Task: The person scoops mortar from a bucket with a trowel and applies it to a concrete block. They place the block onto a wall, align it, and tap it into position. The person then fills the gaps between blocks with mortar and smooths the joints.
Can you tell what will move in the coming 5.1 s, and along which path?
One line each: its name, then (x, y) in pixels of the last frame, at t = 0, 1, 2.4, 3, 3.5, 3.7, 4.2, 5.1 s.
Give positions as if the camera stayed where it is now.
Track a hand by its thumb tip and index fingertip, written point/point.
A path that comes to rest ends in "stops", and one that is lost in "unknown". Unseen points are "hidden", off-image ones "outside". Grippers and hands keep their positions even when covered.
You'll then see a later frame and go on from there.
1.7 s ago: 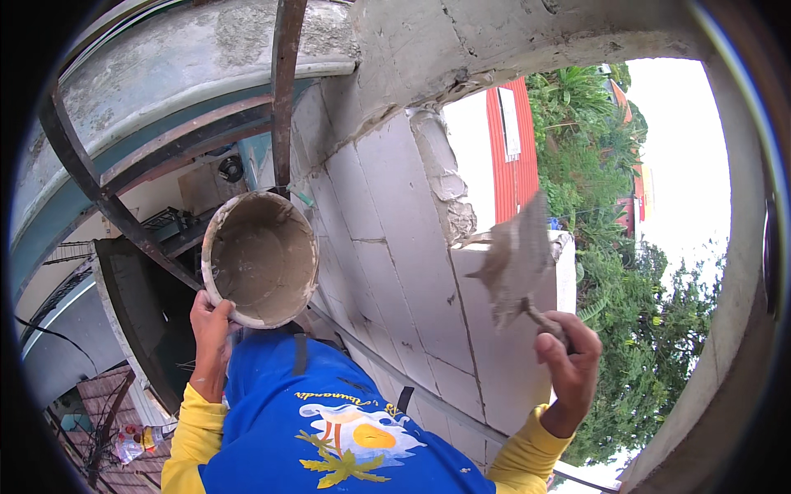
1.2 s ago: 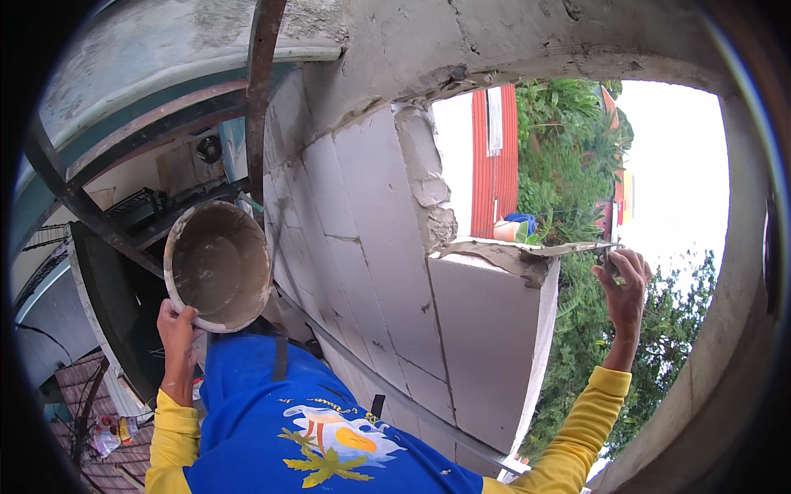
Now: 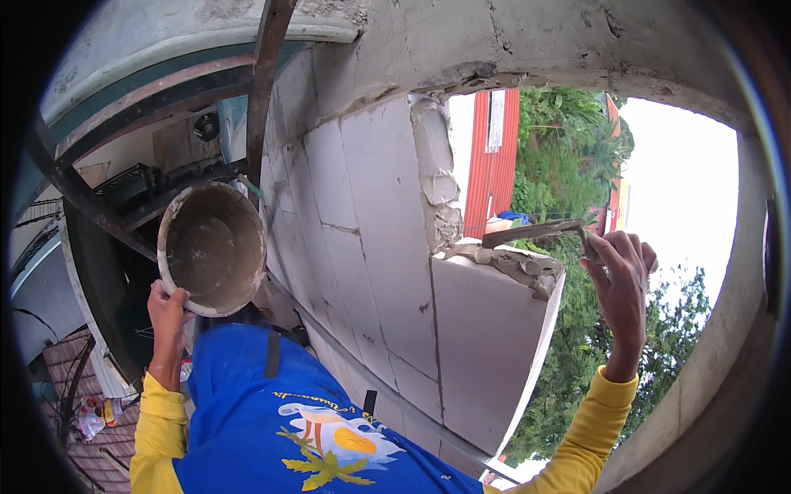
round mortar bucket: (213, 248) (209, 255) (235, 242) (244, 250) (266, 297) (280, 321) (306, 368) (285, 376)
metal trowel with wooden handle: (544, 231) (545, 225) (587, 310) (353, 314) (338, 368) (332, 385) (320, 413) (273, 401)
left hand: (182, 294)/(178, 287) (181, 299)/(177, 293) (202, 286)/(198, 275) (215, 285)/(211, 273) (247, 315)/(247, 303) (264, 329)/(267, 317) (304, 362)/(305, 353) (293, 366)/(295, 364)
right hand: (586, 262)/(591, 241) (571, 256)/(574, 238) (613, 338)/(627, 326) (367, 375)/(375, 360) (333, 402)/(338, 395) (322, 413)/(326, 408) (302, 429)/(299, 430) (264, 401)/(254, 400)

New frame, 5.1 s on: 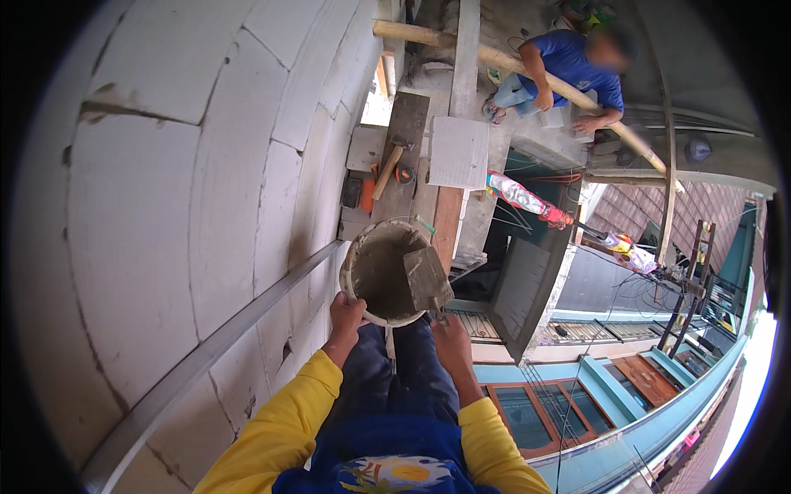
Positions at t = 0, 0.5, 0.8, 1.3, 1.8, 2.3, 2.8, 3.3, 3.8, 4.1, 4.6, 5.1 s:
round mortar bucket: (388, 272) (390, 238) stops
metal trowel with wooden handle: (428, 282) (492, 218) (508, 187) (474, 271) (490, 286) (447, 265) (391, 232) (397, 238) (390, 272) (409, 301) (397, 271) (399, 253)
light gray concrete block: (459, 153) (459, 153) (459, 153) (458, 163) (448, 169) (356, 296) (352, 302) (347, 291) (353, 283) stops
left hand: (364, 300)/(360, 294) (372, 268)/(368, 264) (357, 245)/(348, 243) (443, 126)/(441, 132) (446, 167)/(433, 161) (339, 300)/(340, 309) (330, 314)/(344, 320) (323, 309)/(341, 308) (328, 300)/(348, 299) stops
right hand: (433, 322)/(445, 316) (469, 245)/(475, 250) (483, 208)/(487, 216) (444, 288)/(447, 294) (460, 300)/(460, 305) (447, 297)/(453, 296) (391, 243)/(401, 247) (405, 268)/(413, 264) (406, 295)/(411, 287) (424, 317)/(427, 306) (406, 297)/(410, 283) (420, 279)/(421, 265)

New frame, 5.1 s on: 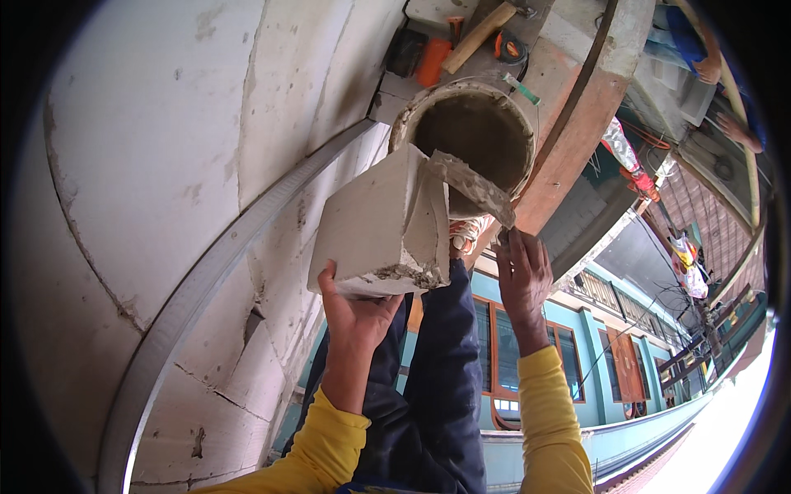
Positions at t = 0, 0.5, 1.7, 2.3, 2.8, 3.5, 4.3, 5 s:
metal trowel with wooden handle: (476, 191) (483, 188) (460, 246) (465, 211) (518, 232) (455, 131) (498, 141) (472, 239)
light gray concrete block: (381, 225) (383, 229) (379, 222) (381, 218) (378, 222) (366, 261) (378, 230) (400, 206)
left hand: (330, 260)/(368, 251) (332, 263)/(370, 254) (327, 264)/(371, 252) (331, 253)/(370, 244) (328, 254)/(363, 249) (333, 289)/(342, 289) (404, 292)/(334, 267) (403, 275)/(336, 217)
right hand: (500, 252)/(511, 231) (488, 262)/(503, 238) (462, 280)/(478, 269) (481, 280)/(495, 259) (505, 304)/(522, 286) (465, 155)/(478, 157) (514, 211)/(528, 198) (492, 281)/(503, 269)

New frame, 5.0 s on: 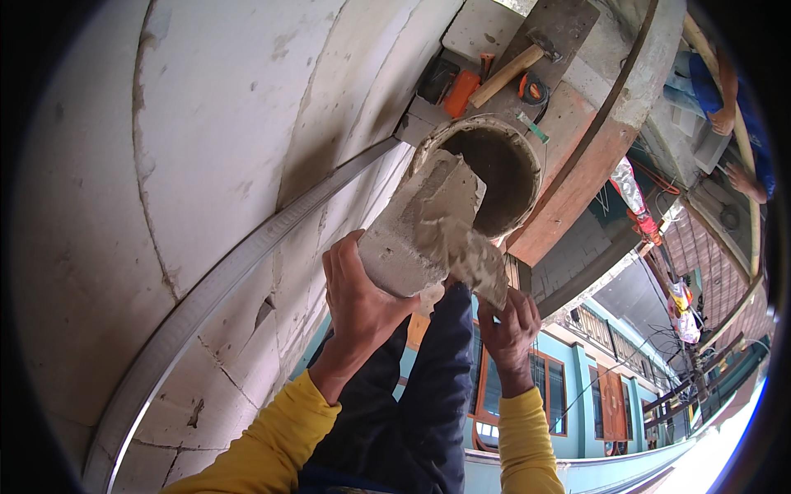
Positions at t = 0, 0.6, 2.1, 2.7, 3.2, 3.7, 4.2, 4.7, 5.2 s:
metal trowel with wooden handle: (475, 262) (495, 187) (482, 282) (483, 196) hidden hidden hidden hidden hidden
light gray concrete block: (418, 226) (400, 225) (405, 235) (384, 233) (396, 287) hidden hidden hidden outside
left hand: (411, 285)/(362, 228) (391, 286)/(342, 233) (404, 286)/(356, 234) (378, 293)/(324, 241) (368, 387)/(280, 329) unknown
right hand: (488, 301)/(498, 291) (490, 219)/(504, 216) (485, 325)/(498, 314) (480, 255)/(494, 238) (447, 315)/(459, 245) outside unknown

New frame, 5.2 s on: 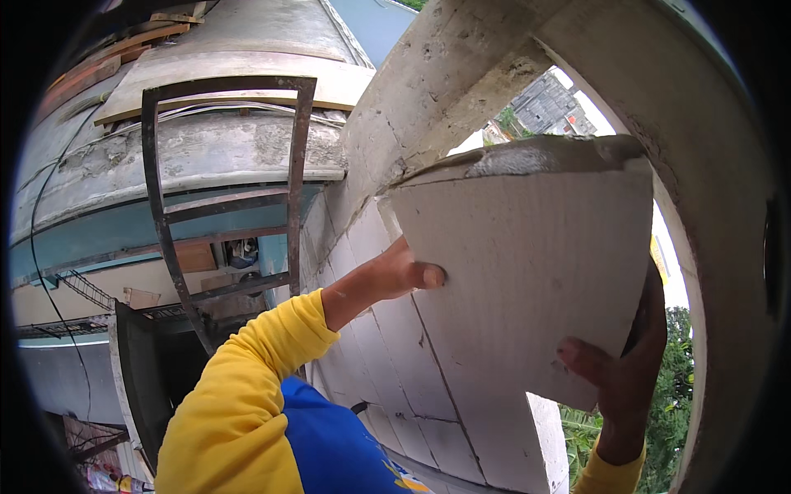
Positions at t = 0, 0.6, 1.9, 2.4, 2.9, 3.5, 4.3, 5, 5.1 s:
light gray concrete block: (525, 266) (424, 155) (448, 209) (443, 219) (432, 222) (428, 217) stops
left hand: (441, 281)/(465, 237) (241, 172)/(225, 157) (229, 165)/(212, 153) (230, 167)/(213, 154) (228, 169)/(211, 154) (223, 170)/(208, 155) stops
right hand: (566, 344)/(625, 245) (446, 169)/(491, 120) (460, 202)/(499, 172) (453, 210)/(492, 185) (444, 216)/(482, 194) (436, 215)/(479, 196) (434, 212)/(479, 198) (432, 208)/(478, 200) (431, 206)/(478, 200)

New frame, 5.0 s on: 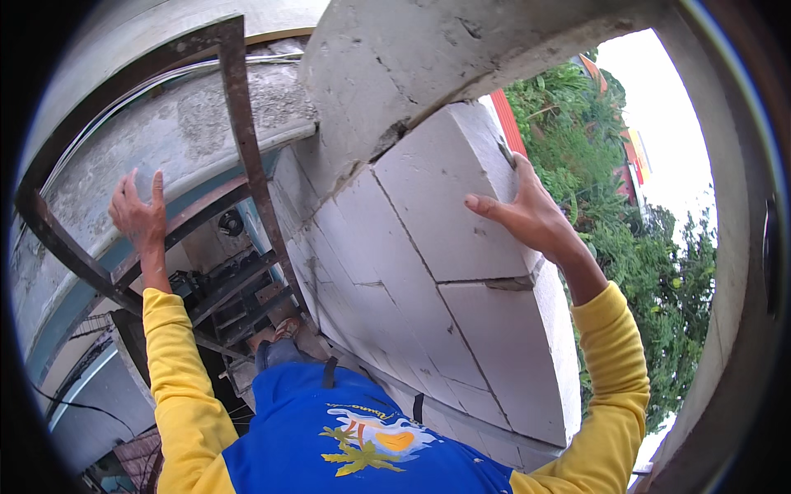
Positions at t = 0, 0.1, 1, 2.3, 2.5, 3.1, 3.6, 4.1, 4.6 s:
light gray concrete block: (455, 195) (464, 198) (473, 196) (472, 199) (469, 199) (470, 196) (490, 207) (491, 209) (482, 207)
left hand: (166, 169)/(141, 161) (161, 172)/(137, 164) (165, 187)/(141, 179) (169, 189)/(144, 179) (169, 190)/(144, 180) (184, 187)/(153, 176) (487, 217)/(503, 163) stops
right hand: (480, 204)/(524, 169) (479, 203)/(523, 169) (490, 202)/(516, 156) (489, 201)/(518, 159) (490, 202)/(518, 154) (499, 195)/(521, 147) (568, 147)/(566, 172) (552, 150)/(557, 173) (556, 147)/(555, 171)

